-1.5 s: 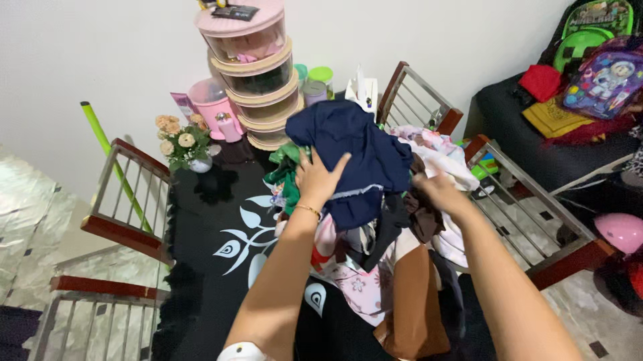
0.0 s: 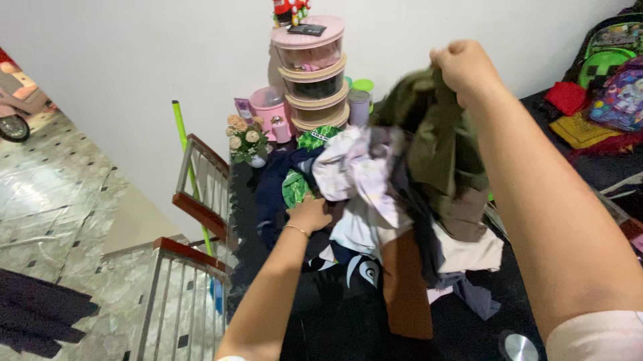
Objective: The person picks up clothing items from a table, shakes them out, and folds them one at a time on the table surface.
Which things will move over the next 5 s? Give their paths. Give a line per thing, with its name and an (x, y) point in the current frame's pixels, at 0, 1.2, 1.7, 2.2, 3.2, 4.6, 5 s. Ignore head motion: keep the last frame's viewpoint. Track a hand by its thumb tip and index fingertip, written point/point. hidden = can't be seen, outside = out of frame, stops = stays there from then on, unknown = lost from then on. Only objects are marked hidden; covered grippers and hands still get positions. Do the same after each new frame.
olive green pants: (432, 135) (451, 70) (376, 134) (339, 122) (324, 207) (368, 202) (352, 77)
pile of mixed clothes: (372, 211) (375, 241) stops
left hand: (333, 219)/(326, 202) outside (369, 185)/(336, 164) (365, 167)/(363, 125) (241, 167)/(238, 152) (254, 199)/(283, 204) outside
right hand: (435, 53)/(438, 68) (404, 141)/(452, 103) (409, 86)/(412, 79) (358, 6)/outside (436, 117)/(448, 100) (500, 23)/outside outside

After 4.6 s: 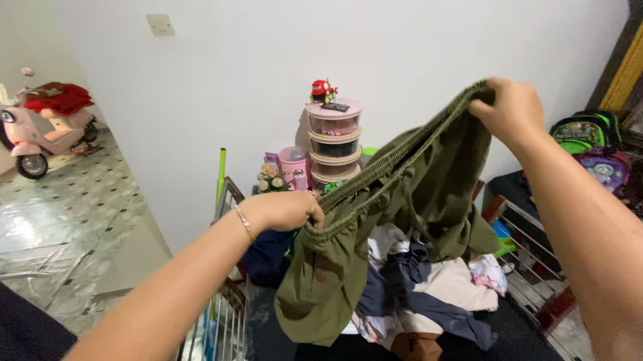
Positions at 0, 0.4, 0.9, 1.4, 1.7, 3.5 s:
olive green pants: (392, 211) (385, 126) (372, 219) (384, 251) (399, 237) (426, 219)
left hand: (296, 213)/(317, 220) (267, 71)/(237, 36) (289, 124)/(276, 103) (378, 122)/(375, 126) (335, 152)/(333, 142) (290, 228)/(293, 215)
right hand: (474, 103)/(485, 88) (511, 12)/outside (466, 106)/(467, 90) (390, 112)/(397, 109) (409, 106)/(407, 68) (553, 247)/(552, 219)

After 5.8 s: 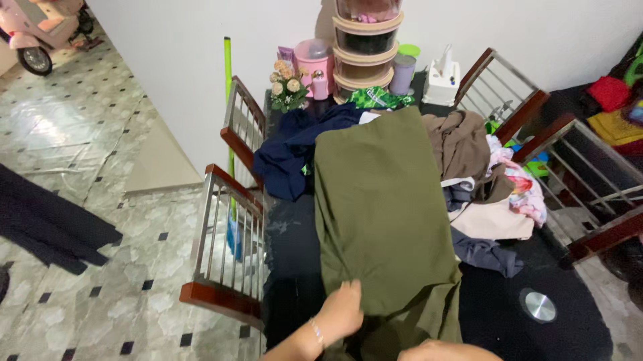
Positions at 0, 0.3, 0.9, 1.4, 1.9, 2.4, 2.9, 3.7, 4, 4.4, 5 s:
olive green pants: (387, 226) (388, 230) (363, 283) (359, 284) (362, 301) (358, 303) (356, 265) (348, 284) (344, 298) (335, 292) (318, 259)
pile of mixed clothes: (472, 196) (472, 196) (472, 196) (472, 196) (472, 196) (472, 196) (472, 196) (472, 196) (472, 196) (472, 196) (408, 163)
left hand: (356, 317)/(356, 300) (394, 353)/(387, 338) (317, 292)/(321, 304) (323, 286)/(317, 263) (300, 308)/(309, 300) (274, 339)/(314, 315) (290, 282)/(291, 295) (342, 282)/(326, 252) (350, 298)/(334, 267) (333, 289)/(315, 263) (352, 275)/(329, 245)

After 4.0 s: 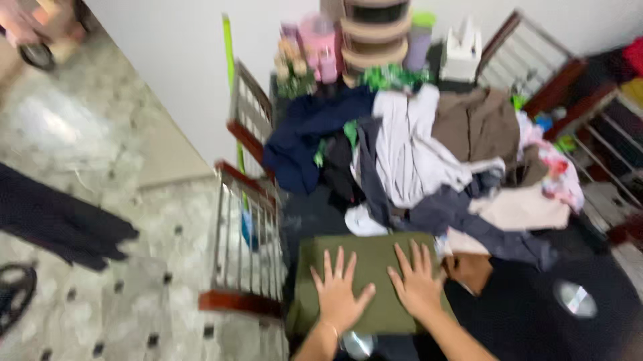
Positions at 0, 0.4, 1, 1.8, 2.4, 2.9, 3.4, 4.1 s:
olive green pants: (367, 284) (356, 277) (337, 240) (324, 204) (312, 179) stops
brown T-shirt: (477, 128) (477, 128) (477, 128) (477, 128) (477, 128) (477, 128) (477, 128) (575, 173)
navy blue garment: (309, 130) (309, 130) (309, 130) (499, 108) (508, 117) (519, 118) (511, 117) (511, 117)
pile of mixed clothes: (427, 170) (427, 170) (433, 141) (479, 155) (533, 144) (555, 141) (613, 113) (555, 191)
left hand: (373, 284)/(355, 253) (355, 275)/(335, 248) (374, 260)/(349, 230) (353, 201)/(325, 183) (386, 159)/(367, 128) (495, 157)/(470, 130) (485, 160)/(463, 139) (482, 256)/(474, 227)
right hand: (390, 270)/(399, 245) (365, 236)/(372, 196) (381, 155)/(369, 135) (490, 148)/(492, 141) (585, 155)/(600, 150) (571, 163)/(587, 155) (592, 187)/(617, 182) outside/(635, 151)

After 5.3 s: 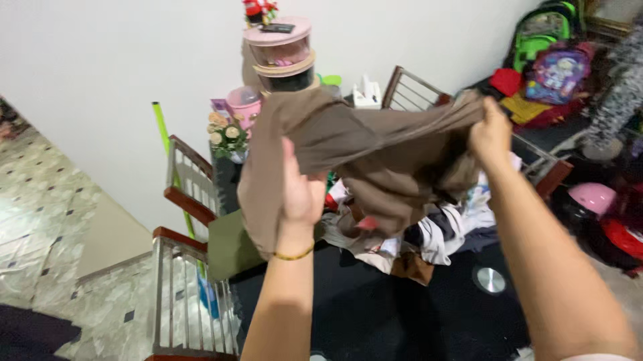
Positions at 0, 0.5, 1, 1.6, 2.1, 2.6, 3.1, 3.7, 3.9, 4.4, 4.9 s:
brown T-shirt: (367, 160) (335, 225) (334, 258) (328, 264) (331, 269) (330, 264) (332, 272) (307, 269) (315, 265) (328, 273) (333, 281)
left hand: (280, 139)/(301, 112) (241, 217)/(277, 203) (321, 310)/(318, 315) (326, 315)/(333, 302) (318, 313)/(329, 313) (329, 316)/(338, 308) (319, 334)/(317, 327) (302, 293)/(306, 280) (333, 253)/(338, 240) (342, 266)/(353, 258) (344, 264)/(334, 237)
right hand: (483, 120)/(473, 98) (344, 239)/(345, 218) (376, 296)/(372, 272) (351, 297)/(348, 292) (339, 336)/(336, 332) (335, 313)/(335, 297) (342, 334)/(346, 326) (335, 206)/(339, 203) (262, 349)/(270, 338) (359, 232)/(357, 234) (351, 266)/(356, 249)

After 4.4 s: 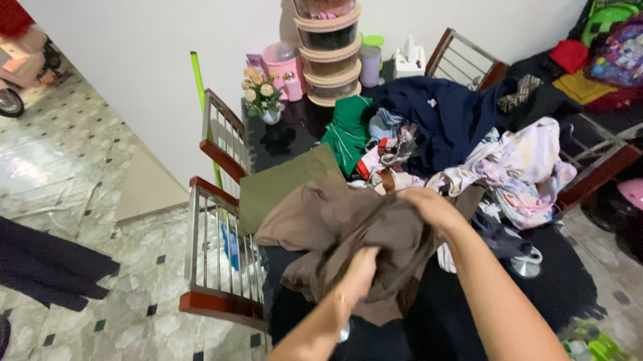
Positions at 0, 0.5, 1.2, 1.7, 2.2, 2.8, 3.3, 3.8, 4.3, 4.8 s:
brown T-shirt: (362, 241) (368, 249) (388, 263) (378, 262) (371, 256) (366, 260) (379, 265) (370, 271) (371, 267) (377, 253)
left hand: (378, 234)/(388, 229) (381, 232)/(374, 205) (354, 266)/(351, 249) (337, 219)/(357, 218) (335, 222)/(364, 221) (340, 227)/(363, 225) (361, 229)/(372, 236) (369, 238)/(362, 216) (336, 232)/(325, 222) (401, 247)/(406, 231)
right hand: (399, 204)/(395, 206) (388, 235)/(392, 220) (437, 213)/(439, 204) (412, 225)/(425, 209) (397, 221)/(391, 218) (390, 242)/(393, 240) (406, 240)/(402, 230) (379, 221)/(366, 205) (410, 242)/(414, 233) (423, 210)/(412, 201)

